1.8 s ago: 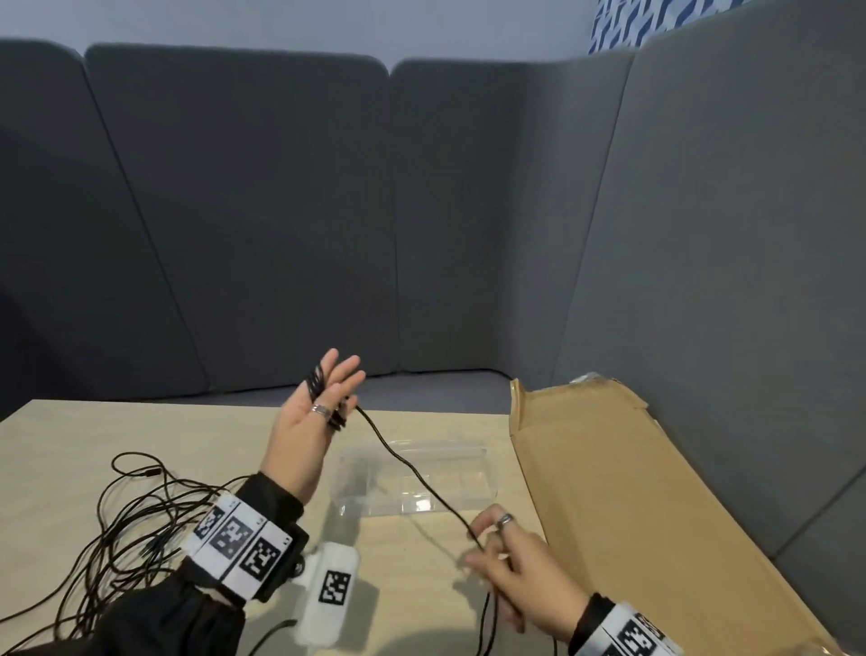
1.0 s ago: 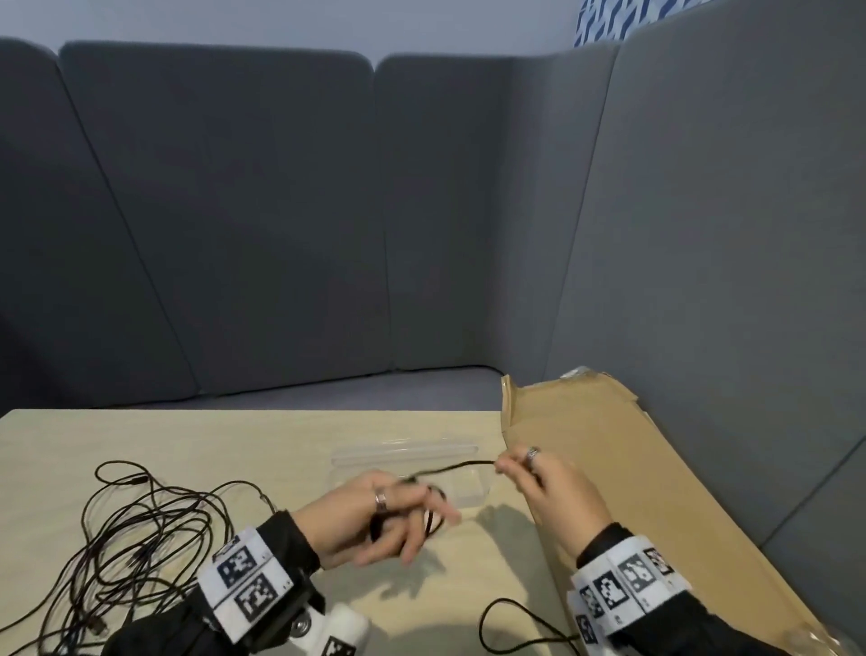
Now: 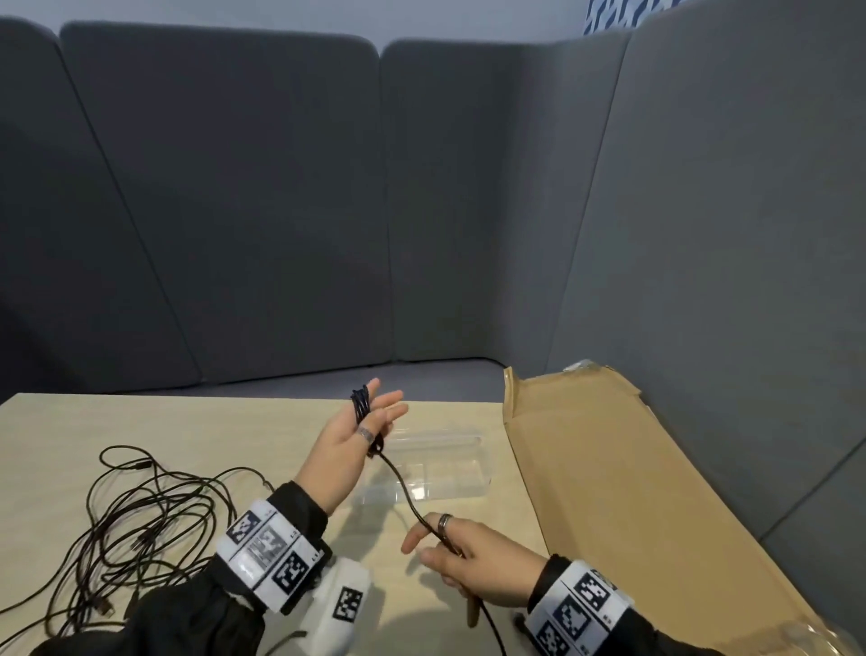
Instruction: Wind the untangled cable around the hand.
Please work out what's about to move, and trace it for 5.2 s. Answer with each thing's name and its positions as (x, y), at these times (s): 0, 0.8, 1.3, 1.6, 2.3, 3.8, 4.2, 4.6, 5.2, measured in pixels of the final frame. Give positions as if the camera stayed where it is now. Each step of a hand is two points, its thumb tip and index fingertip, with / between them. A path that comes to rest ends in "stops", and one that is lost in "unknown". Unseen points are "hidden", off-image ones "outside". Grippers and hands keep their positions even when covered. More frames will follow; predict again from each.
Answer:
black cable: (367, 419) (358, 427) (406, 501) (371, 454) (405, 501) (427, 474) (432, 454) (439, 448) (425, 459)
left hand: (382, 409)/(386, 380) (379, 411)/(384, 389) (405, 479)/(409, 514) (386, 432)/(412, 448) (372, 426)/(372, 441) (434, 408)/(445, 424) (423, 395)/(436, 411) (421, 396)/(432, 409) (420, 410)/(441, 421)
right hand: (421, 542)/(406, 549) (403, 596)/(389, 614) (439, 486)/(432, 510) (414, 535)/(401, 516) (419, 504)/(422, 504) (469, 435)/(465, 438) (454, 423)/(441, 425) (434, 454)/(431, 423) (443, 450)/(445, 469)

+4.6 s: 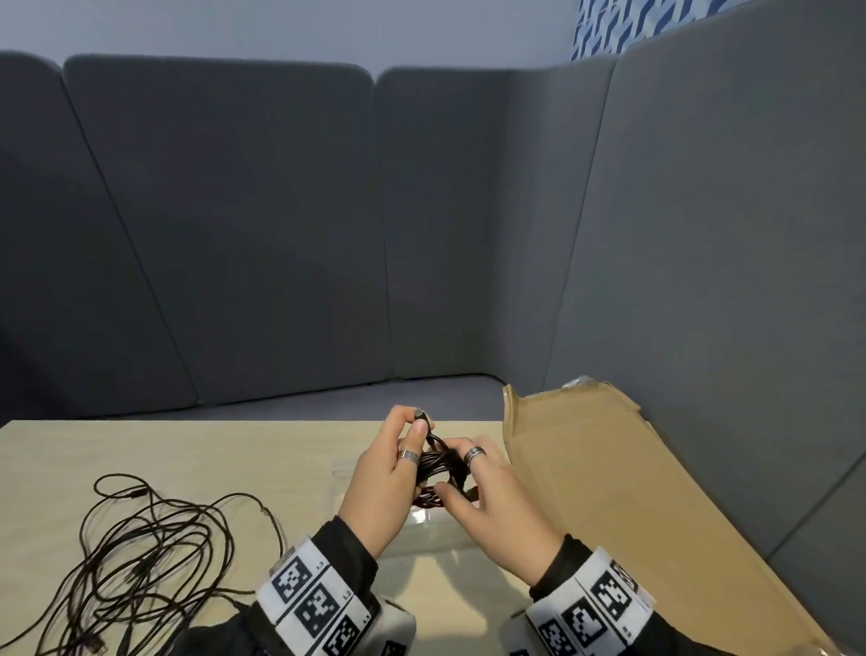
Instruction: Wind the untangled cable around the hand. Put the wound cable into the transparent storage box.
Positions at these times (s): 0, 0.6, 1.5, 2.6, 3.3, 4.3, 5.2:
black cable: (440, 473) (426, 485) (416, 489) (435, 491) (424, 479) (415, 503) (378, 548)
left hand: (421, 420)/(431, 433) (420, 435)/(441, 445) (404, 424)/(407, 453) (408, 413)/(420, 442) (390, 404)/(400, 424) (445, 527)/(440, 479) (409, 576)/(409, 500)
right hand: (434, 479)/(431, 447) (444, 475)/(446, 494) (418, 488)/(445, 515) (461, 445)/(436, 453) (420, 478)/(423, 447) (414, 487)/(408, 507) (377, 550)/(374, 538)

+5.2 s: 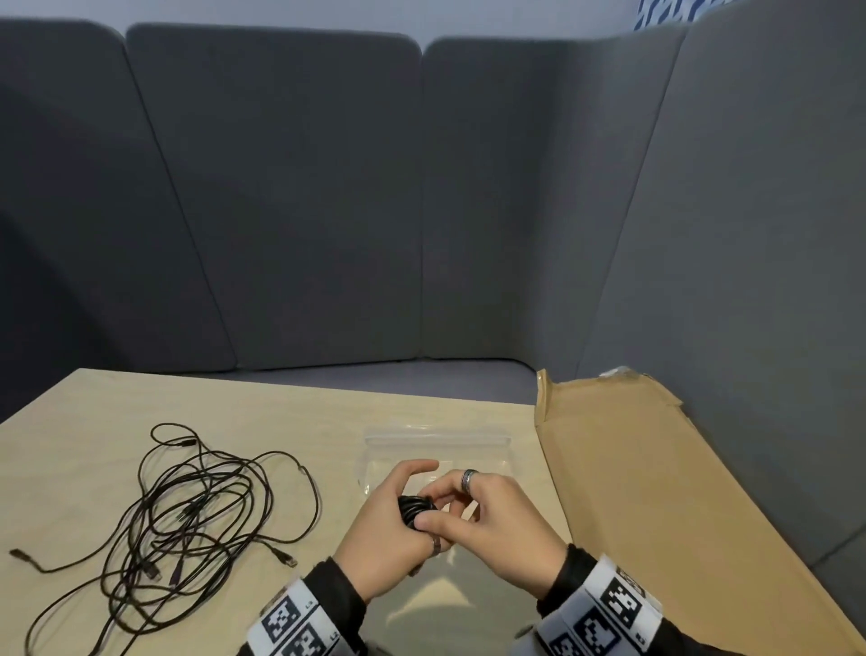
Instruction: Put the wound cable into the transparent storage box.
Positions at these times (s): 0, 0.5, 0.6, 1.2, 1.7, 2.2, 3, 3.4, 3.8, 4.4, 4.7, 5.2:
black cable: (417, 511) (357, 488) (357, 469) (377, 470) (370, 473) (370, 484) stops
black cable: hidden hidden hidden hidden hidden hidden (302, 527) (282, 445) (356, 336) (385, 494) (421, 488) (475, 510)
left hand: (443, 541)/(446, 470) (381, 512)/(366, 459) (372, 481)/(357, 445) (352, 489)/(365, 455) (356, 500)/(362, 480) (352, 518)/(363, 489) (296, 609)/(308, 572) (228, 521)/(234, 523) (179, 483)/(199, 474) (335, 429)/(352, 466) (387, 388)/(438, 404) (472, 482)/(473, 525)
right hand: (416, 513)/(413, 501) (355, 486)/(354, 491) (366, 465)/(362, 471) (385, 450)/(388, 453) (378, 455)/(377, 451) (375, 481)/(375, 472) (299, 545)/(303, 547) (286, 419)/(279, 430) (449, 240)/(426, 243) (455, 475)/(477, 424) (416, 491)/(409, 537) (517, 499)/(526, 506)

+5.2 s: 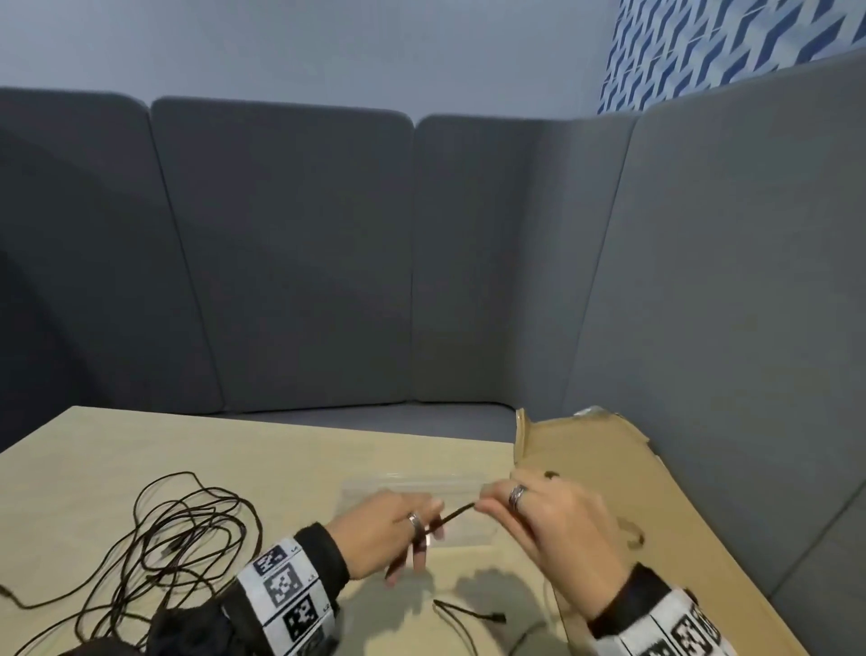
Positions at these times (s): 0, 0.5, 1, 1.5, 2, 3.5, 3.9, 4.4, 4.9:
black cable: (447, 519) (394, 457) (352, 442) (338, 492) (358, 477) (373, 512) (393, 479) (379, 476) (392, 445)
left hand: (446, 496)/(447, 537) (406, 460)/(427, 434) (374, 438)/(388, 409) (347, 466)/(383, 465) (378, 463)/(384, 495) (389, 470)/(381, 537) (379, 445)/(378, 508) (374, 434)/(377, 477) (366, 424)/(396, 428)
right hand: (480, 502)/(491, 515) (445, 600)/(440, 623) (361, 583)/(357, 608) (371, 516)/(357, 539) (382, 462)/(409, 467) (382, 479)/(389, 486) (383, 467)/(386, 474) (374, 449)/(386, 446) (410, 424)/(408, 430)

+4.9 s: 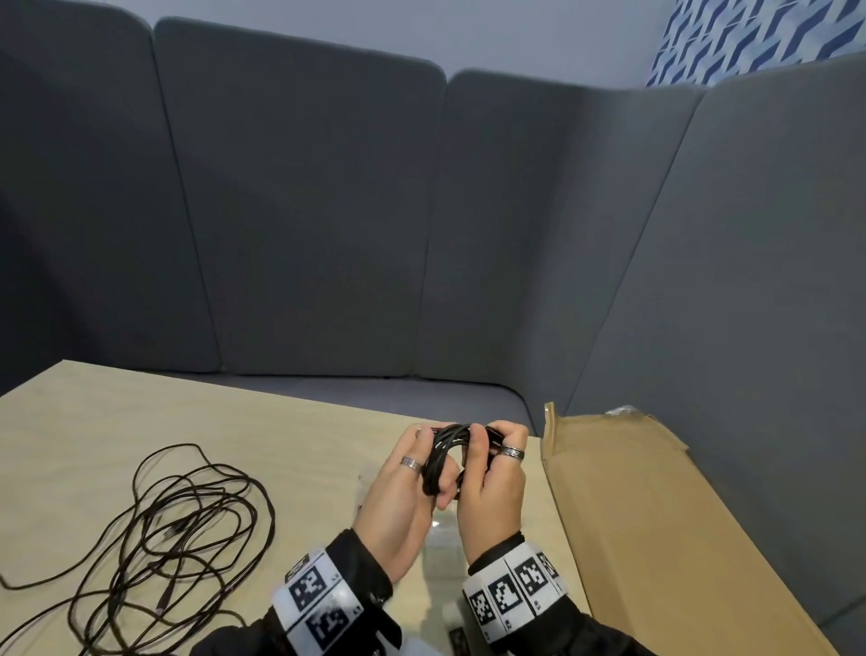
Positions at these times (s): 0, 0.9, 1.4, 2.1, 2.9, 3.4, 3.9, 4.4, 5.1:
black cable: (453, 453) (440, 484) (449, 478) (435, 491) (403, 481) (417, 477) (408, 473) (419, 455) (446, 501)
left hand: (423, 425)/(457, 432) (429, 420)/(447, 449) (431, 417)/(443, 440) (417, 432)/(432, 458) (378, 427)/(386, 449) (400, 423)/(406, 449) (383, 417)/(388, 439) (428, 454)/(410, 430) (424, 440)/(446, 462)
right hand: (474, 429)/(476, 437) (521, 428)/(486, 426) (459, 450)/(444, 449) (415, 515)/(440, 510) (424, 484)/(404, 472) (435, 486)/(441, 493) (431, 479)/(419, 491) (455, 484)/(428, 466) (467, 450)/(451, 452)

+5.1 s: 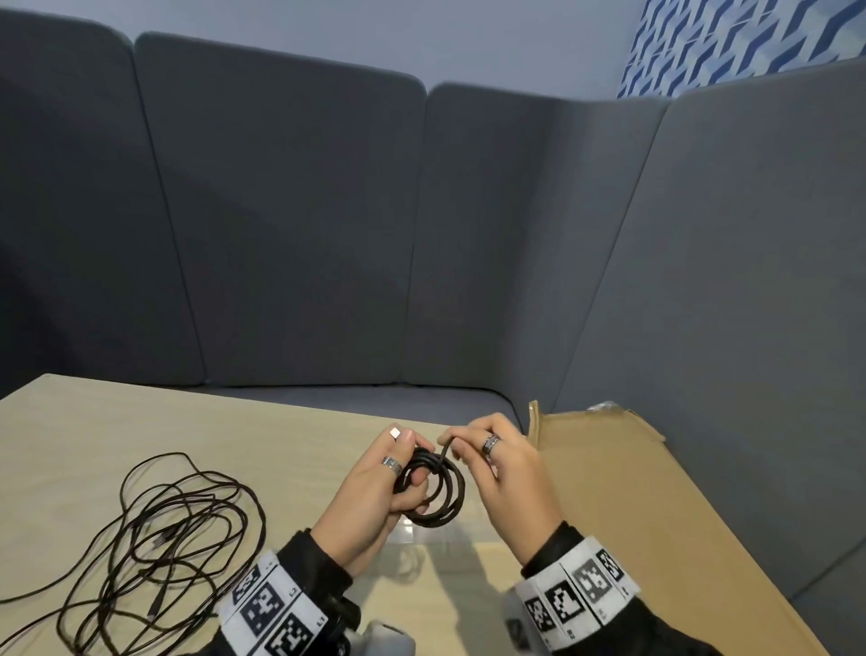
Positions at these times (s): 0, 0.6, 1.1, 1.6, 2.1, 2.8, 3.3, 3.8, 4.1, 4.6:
black cable: (432, 487) (411, 477) (411, 504) (407, 502) (412, 511) (412, 524) (423, 506) (404, 506) (401, 517) (407, 516)
left hand: (409, 431)/(431, 450) (388, 425)/(411, 443) (428, 503)/(412, 450) (443, 531)/(453, 507) (428, 535)/(442, 511) (431, 561)/(425, 501) (428, 515)/(402, 500) (389, 555)/(395, 532) (394, 568)/(398, 537) (392, 541)/(399, 515)
right hand: (450, 438)/(436, 442) (402, 471)/(413, 453) (412, 489)/(419, 494) (405, 482)/(398, 489) (410, 506)/(400, 490) (390, 532)/(394, 535) (428, 493)/(425, 502) (404, 491)/(407, 491) (402, 507)/(403, 496) (410, 513)/(415, 499)

